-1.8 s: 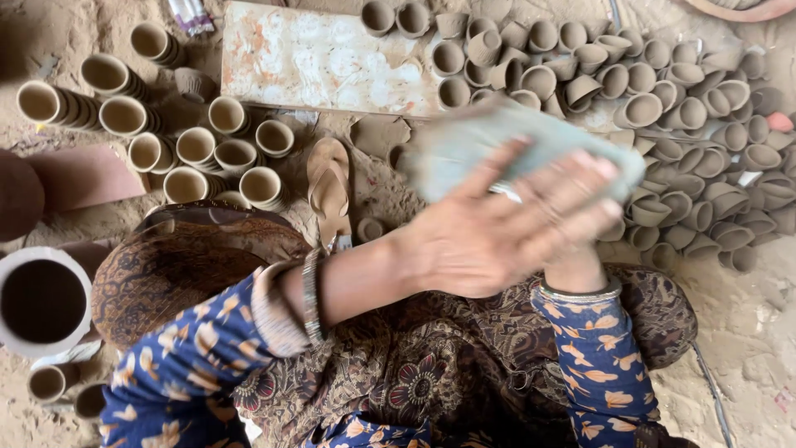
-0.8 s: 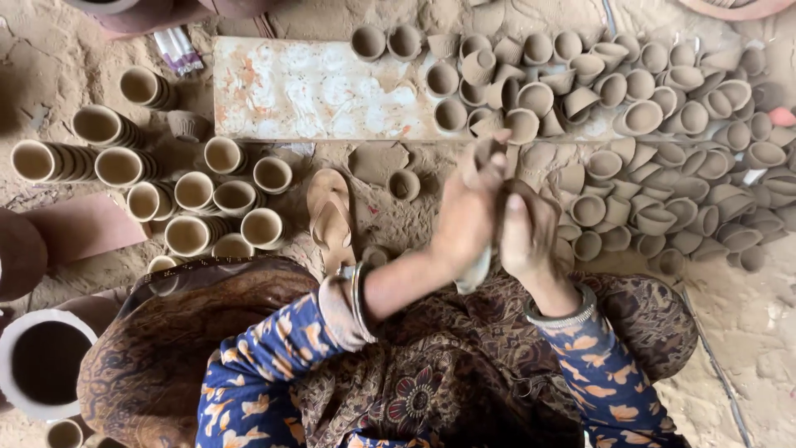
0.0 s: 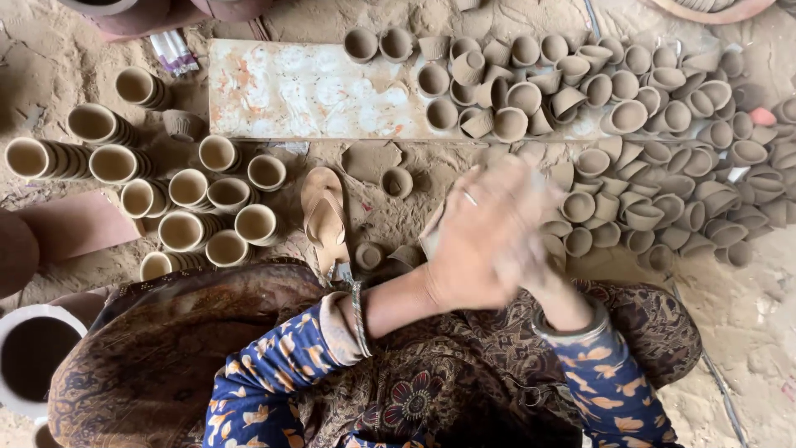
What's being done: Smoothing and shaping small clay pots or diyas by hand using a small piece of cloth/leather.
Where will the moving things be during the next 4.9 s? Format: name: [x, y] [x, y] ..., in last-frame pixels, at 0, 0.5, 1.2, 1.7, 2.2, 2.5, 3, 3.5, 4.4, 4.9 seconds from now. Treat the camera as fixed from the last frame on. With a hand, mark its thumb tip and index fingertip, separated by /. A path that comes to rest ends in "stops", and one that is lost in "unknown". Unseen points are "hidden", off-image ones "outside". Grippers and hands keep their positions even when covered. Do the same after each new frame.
pale blue and brown smoothing cloth: [485, 218] [444, 219] [443, 213] [465, 237] [455, 248] [439, 247] [395, 197] [461, 215] [443, 211] [457, 216]
small clay diya bowl: [473, 239] [456, 252] [461, 260] [462, 254] [463, 248] [464, 245] [482, 236] [470, 242] [448, 254] [460, 250]
left hand: [534, 231]/[542, 176] [465, 181]/[483, 171] [442, 179]/[465, 174] [501, 255]/[528, 221] [506, 273]/[526, 231] [454, 190]/[474, 172] [406, 144]/[413, 114] [472, 210]/[496, 187] [450, 172]/[472, 158] [472, 211]/[495, 177]
right hand: [487, 225]/[484, 209] [459, 234]/[466, 239] [467, 251]/[456, 239] [478, 222]/[467, 236] [481, 204]/[465, 219] [460, 218]/[459, 220] [474, 243]/[501, 200] [457, 222]/[460, 203] [446, 241]/[453, 229] [472, 234]/[459, 226]

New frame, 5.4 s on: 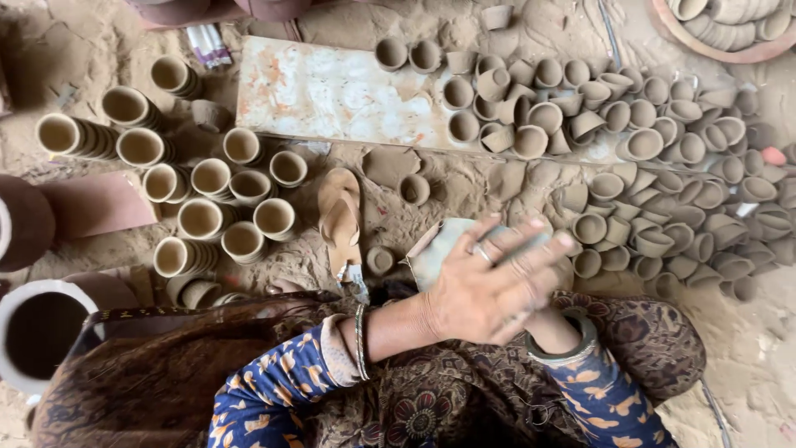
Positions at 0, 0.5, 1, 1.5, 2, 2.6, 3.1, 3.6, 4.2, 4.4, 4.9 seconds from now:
pale blue and brown smoothing cloth: [473, 255] [450, 233] [431, 180] [432, 157] [437, 155] [437, 159] [442, 172] [500, 243] [500, 247] [466, 196] [459, 212]
small clay diya bowl: [491, 264] [503, 261] [541, 221] [543, 221] [548, 209] [545, 209] [547, 211] [548, 227] [541, 221] [554, 216] [545, 222]
left hand: [516, 247]/[543, 213] [458, 188]/[466, 186] [420, 143]/[436, 127] [436, 156]/[448, 136] [440, 161]/[454, 136] [439, 160]/[451, 137] [442, 184]/[459, 139] [515, 280]/[550, 236] [495, 275]/[533, 236] [464, 217]/[495, 190] [505, 253]/[535, 223]
right hand: [483, 244]/[465, 224] [531, 236]/[486, 240] [577, 196]/[518, 190] [579, 189]/[525, 187] [587, 174]/[523, 190] [587, 172]/[529, 179] [589, 179]/[537, 178] [578, 196]/[538, 192] [565, 198]/[536, 187] [609, 194]/[562, 181] [582, 190]/[537, 191]

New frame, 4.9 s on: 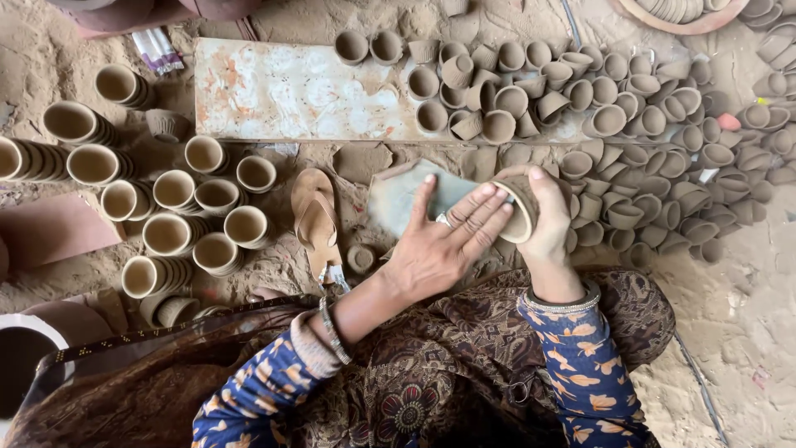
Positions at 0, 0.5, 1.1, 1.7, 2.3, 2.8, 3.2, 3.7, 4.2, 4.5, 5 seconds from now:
pale blue and brown smoothing cloth: [429, 202] [459, 233] [439, 194] [452, 190] [439, 202] [475, 232] [429, 197] [420, 200] [431, 176] [430, 201] [434, 173]
small clay diya bowl: [516, 205] [499, 212] [513, 201] [543, 208] [528, 200] [518, 217] [495, 208] [485, 211] [525, 210] [523, 220] [545, 209]
left hand: [479, 240]/[505, 207] [484, 255]/[504, 222] [492, 242]/[510, 204] [446, 221]/[500, 203] [491, 247]/[514, 206] [495, 278]/[530, 232] [483, 240]/[505, 208] [470, 243]/[489, 212] [427, 220]/[483, 172] [432, 233]/[468, 170] [428, 190]/[476, 168]
right hand: [549, 169]/[506, 174] [535, 185]/[501, 178] [535, 171]/[508, 173] [562, 182]/[543, 171] [563, 166]/[503, 161] [549, 191]/[510, 187] [519, 170]/[497, 176] [506, 176]/[492, 186] [551, 194]/[524, 185] [561, 195]/[537, 177] [585, 180]/[561, 171]

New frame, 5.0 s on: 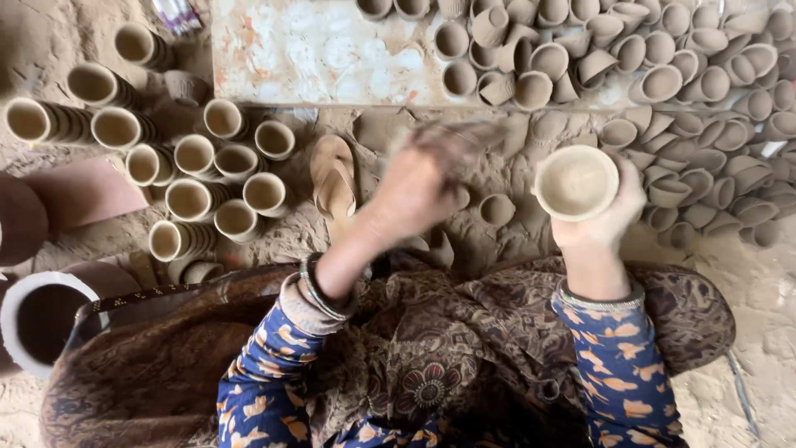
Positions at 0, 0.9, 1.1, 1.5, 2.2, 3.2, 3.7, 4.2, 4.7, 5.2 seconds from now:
pale blue and brown smoothing cloth: [454, 143] [321, 169] stops
small clay diya bowl: [576, 183] [564, 210] [574, 202] [573, 203] [576, 185] [547, 195] [550, 196] [543, 192] [537, 187] [533, 191]
left hand: [446, 163]/[500, 138] [402, 150]/[407, 151] [405, 144]/[409, 142] [405, 171]/[416, 160] [457, 151]/[465, 140] [534, 194]/[540, 177] [537, 209]/[537, 199] [529, 202]/[528, 193] [528, 188]/[527, 178] [524, 211]/[529, 201]
right hand: [624, 151]/[597, 140] [608, 188]/[592, 179] [602, 186]/[589, 174] [616, 177]/[592, 169] [626, 163]/[611, 154] [589, 167]/[549, 157] [575, 172]/[559, 156] [567, 173]/[556, 157] [550, 168]/[551, 153] [566, 167]/[539, 157]

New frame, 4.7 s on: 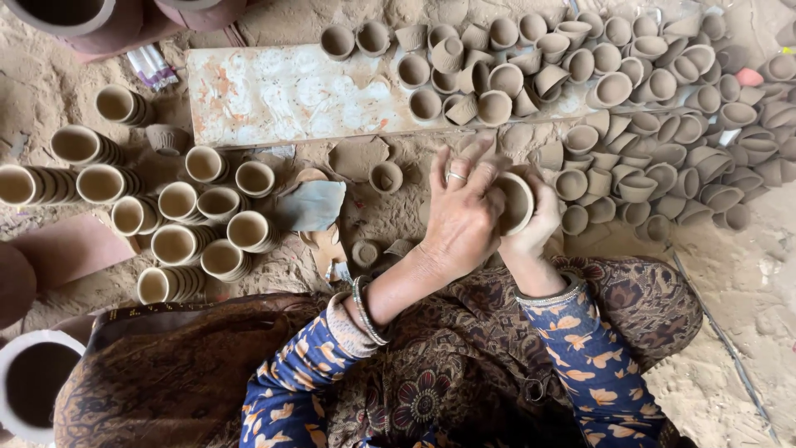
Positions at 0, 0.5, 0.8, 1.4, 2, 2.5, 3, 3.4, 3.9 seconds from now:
small clay diya bowl: [509, 204] [506, 208] [505, 207] [525, 205] [511, 208] [505, 205] [498, 203] [510, 207] [511, 204]
left hand: [497, 206]/[495, 196] [497, 228]/[500, 218] [496, 221]/[503, 212] [471, 167]/[465, 162] [499, 208]/[500, 195] [495, 210]/[495, 202] [488, 215]/[487, 208] [495, 219]/[498, 215] [501, 213]/[504, 211]
right hand: [518, 185]/[518, 172] [534, 183]/[507, 176] [533, 181]/[510, 172] [565, 175]/[509, 173] [545, 178]/[510, 170] [536, 180]/[510, 172] [522, 178]/[506, 171] [542, 179]/[510, 166] [536, 179]/[511, 168]

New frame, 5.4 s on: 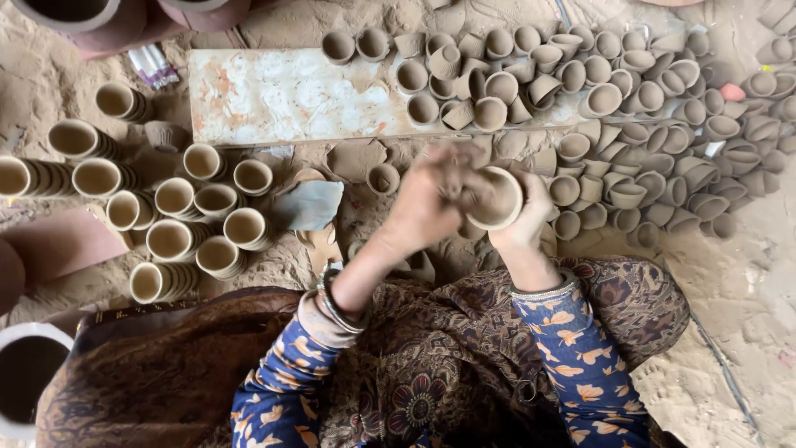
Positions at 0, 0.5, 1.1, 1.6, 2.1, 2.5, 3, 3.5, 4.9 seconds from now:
pale blue and brown smoothing cloth: [307, 205] [307, 205] [307, 205] [307, 205] [307, 205] [307, 205] [307, 205] [359, 164] [481, 230]
small clay diya bowl: [493, 198] [499, 197] [500, 201] [501, 195] [494, 200] [506, 198] [506, 170] [493, 196] hidden
tiny clay shard: hidden [484, 166] [503, 205] [485, 189] [467, 172] [452, 158] hidden hidden hidden
left hand: [470, 207]/[485, 204] [479, 174]/[475, 161] [493, 210]/[495, 208] [462, 195]/[481, 186] [475, 199]/[486, 186] [448, 166]/[449, 162] [304, 177]/[298, 169] [349, 165]/[351, 169] [531, 297]/[572, 272]
right hand: [523, 173]/[501, 165] [532, 168]/[511, 163] [531, 171]/[508, 167] [522, 175]/[509, 165] [526, 170]/[502, 170] [540, 170]/[512, 169] [545, 150]/[513, 146] [525, 177]/[504, 164] [482, 207]/[468, 219]

